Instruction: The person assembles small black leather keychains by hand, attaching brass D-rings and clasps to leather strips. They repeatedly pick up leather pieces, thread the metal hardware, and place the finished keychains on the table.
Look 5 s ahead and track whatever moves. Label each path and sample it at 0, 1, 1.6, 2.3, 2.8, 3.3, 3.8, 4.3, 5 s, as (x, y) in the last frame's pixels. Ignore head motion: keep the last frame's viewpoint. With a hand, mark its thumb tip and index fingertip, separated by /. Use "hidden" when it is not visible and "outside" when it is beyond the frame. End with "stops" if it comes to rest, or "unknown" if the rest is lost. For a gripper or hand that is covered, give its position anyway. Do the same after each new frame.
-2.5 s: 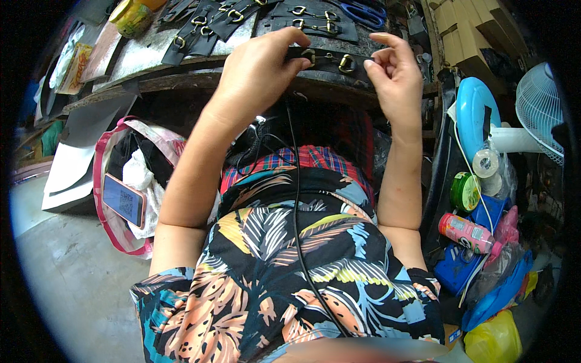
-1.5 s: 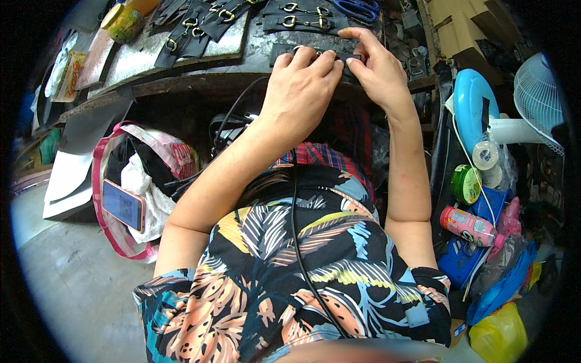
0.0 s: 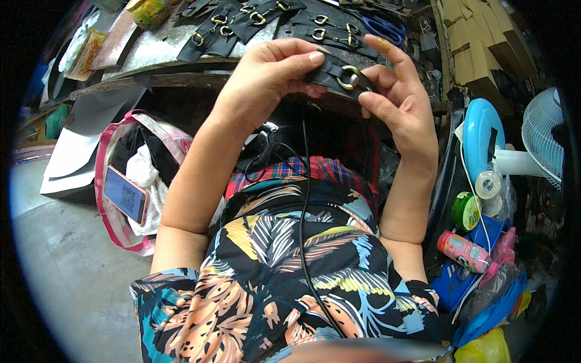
black leather strap with brass rings: (350, 80) (347, 69) (347, 75) (347, 74) (346, 74) (355, 84) (355, 90) (363, 104) (368, 90)
left hand: (316, 54)/(325, 55) (331, 56)/(333, 59) (341, 69)/(339, 67) (339, 75)/(334, 70) (335, 58)/(338, 64) (325, 56)/(340, 62) (331, 61)/(340, 67) (348, 66)/(350, 58) (346, 106)/(359, 93)
right hand: (359, 98)/(364, 42) (351, 80)/(364, 56) (354, 80)/(354, 70) (348, 82)/(363, 49) (349, 84)/(365, 52) (370, 86)/(373, 49) (366, 86)/(368, 46) (360, 88)/(366, 50) (360, 87)/(383, 50)

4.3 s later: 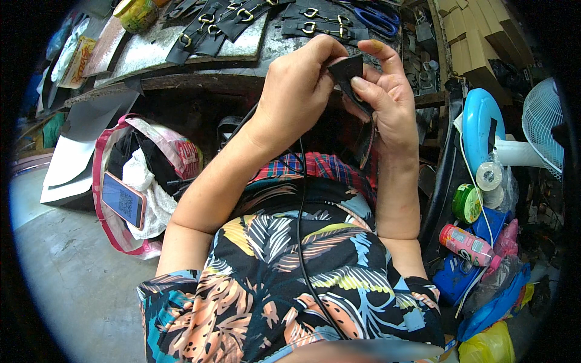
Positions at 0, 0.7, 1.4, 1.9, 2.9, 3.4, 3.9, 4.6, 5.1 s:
black leather strap with brass rings: (358, 98) (362, 83) (362, 90) (359, 93) (357, 44) (343, 47) (312, 37) (315, 64) (326, 45)
left hand: (340, 59)/(342, 50) (339, 101)/(351, 87) (343, 121)/(357, 104) (339, 99)/(351, 85) (330, 41)/(330, 29) (328, 47)/(326, 39) (314, 29)/(313, 7) (330, 35)/(331, 37) (339, 50)/(348, 29)
right hand: (354, 81)/(359, 41) (354, 80)/(376, 41) (350, 86)/(369, 44) (355, 85)/(367, 45) (357, 53)/(366, 20) (347, 57)/(353, 17) (378, 12)/(373, 3) (349, 24)/outside (360, 24)/(360, 4)

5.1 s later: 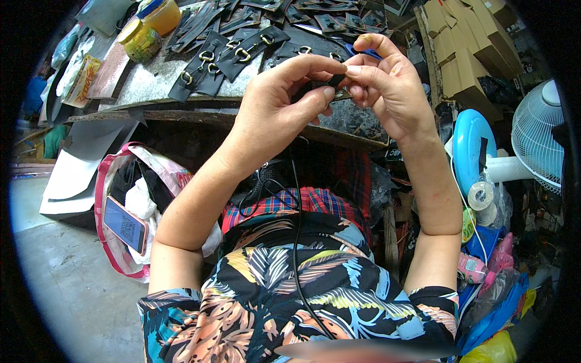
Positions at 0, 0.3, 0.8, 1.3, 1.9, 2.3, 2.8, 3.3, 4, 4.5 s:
black leather strap with brass rings: (318, 88) (315, 96) (297, 85) (334, 79) (325, 84) (329, 93) (340, 96) (336, 101) (297, 96) (328, 99)
left hand: (330, 94)/(339, 72) (327, 101)/(335, 88) (301, 76)/(304, 54) (316, 57)/(303, 44) (286, 88)/(288, 66) (295, 95)/(302, 80) (318, 112)/(341, 96) (313, 100)/(338, 81) (284, 108)/(285, 99) (288, 107)/(292, 81)
right hand: (350, 66)/(350, 44) (349, 68)/(348, 45) (370, 67)/(367, 56) (338, 0)/(316, 7) (343, 95)/(329, 54) (364, 99)/(362, 76) (361, 106)/(360, 87) (359, 111)/(355, 92) (304, 98)/(291, 75) (369, 90)/(369, 64)

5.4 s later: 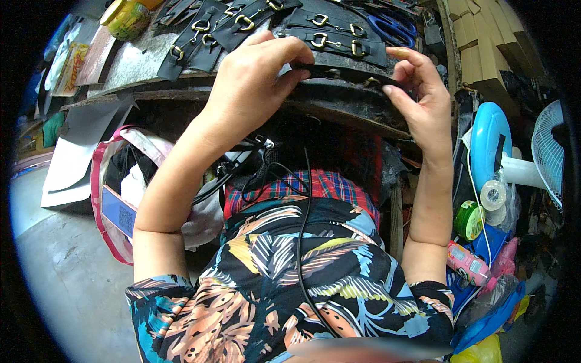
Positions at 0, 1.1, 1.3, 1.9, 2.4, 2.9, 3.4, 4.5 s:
black leather strap with brass rings: (350, 76) (348, 71) (346, 72) (342, 74) (343, 73) (350, 68) (352, 66) (341, 59)
left hand: (305, 74)/(305, 58) (312, 66)/(318, 57) (310, 67)/(315, 57) (303, 70)/(308, 58) (303, 74)/(313, 54) (315, 70)/(325, 53) (307, 68)/(316, 51) (320, 66)/(323, 51)
right hand: (383, 89)/(387, 48) (387, 69)/(386, 39) (383, 59)/(379, 32) (379, 78)/(385, 49) (377, 80)/(383, 46) (364, 100)/(378, 37) (376, 90)/(385, 38) (337, 61)/(351, 37)

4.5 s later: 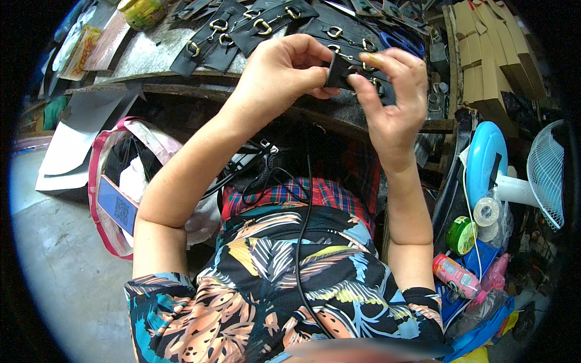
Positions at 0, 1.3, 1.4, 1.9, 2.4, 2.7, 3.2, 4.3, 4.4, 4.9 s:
black leather strap with brass rings: (352, 73) (353, 91) (349, 92) (347, 84) (349, 85) (343, 85) (356, 89) (353, 90) (352, 89) (345, 86)
left hand: (331, 77)/(335, 63) (334, 79)/(338, 75) (334, 80)/(338, 75) (336, 72)/(340, 69) (341, 90)/(328, 83) (333, 84)/(321, 75) (316, 95)/(316, 84) (296, 73)/(314, 61) (298, 86)/(323, 77) (261, 64)/(284, 51)
right hand: (349, 75)/(365, 52) (363, 76)/(363, 40) (356, 81)/(360, 52) (347, 86)/(354, 53) (348, 88)/(359, 56) (346, 89)/(354, 51) (390, 106)/(399, 77) (393, 104)/(395, 84) (392, 106)/(390, 91) (391, 90)/(395, 60)

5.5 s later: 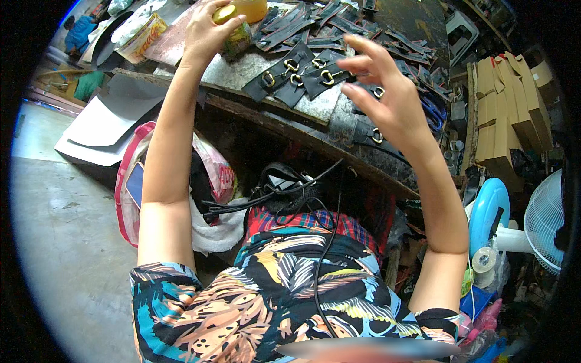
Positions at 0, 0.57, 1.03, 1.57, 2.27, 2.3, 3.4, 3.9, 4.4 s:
black leather strap with brass rings: (377, 137) (377, 137) (377, 137) (377, 137) (377, 137) (377, 137) (377, 137) (391, 133) (389, 143)
small yellow glue jar: (235, 36) (245, 34) (246, 42) (239, 41) (239, 49) (239, 49) hidden (238, 42) (238, 42)
yellow jar lid: (225, 15) (238, 20) (238, 25) hidden hidden hidden hidden hidden hidden
left hand: (238, 20)/(225, 6) (251, 21)/(228, 12) (248, 24)/(238, 7) outside/(236, 1) outside outside (271, 47)/(271, 15) (357, 125)/(367, 116) (377, 131)/(373, 134)
right hand: (345, 86)/(344, 41) (222, 50)/outside (236, 65)/(238, 19) (231, 71)/(250, 28) (247, 59)/(242, 26) (247, 56)/(243, 24) (414, 156)/(424, 124) (419, 141)/(428, 116) (418, 137)/(430, 112)

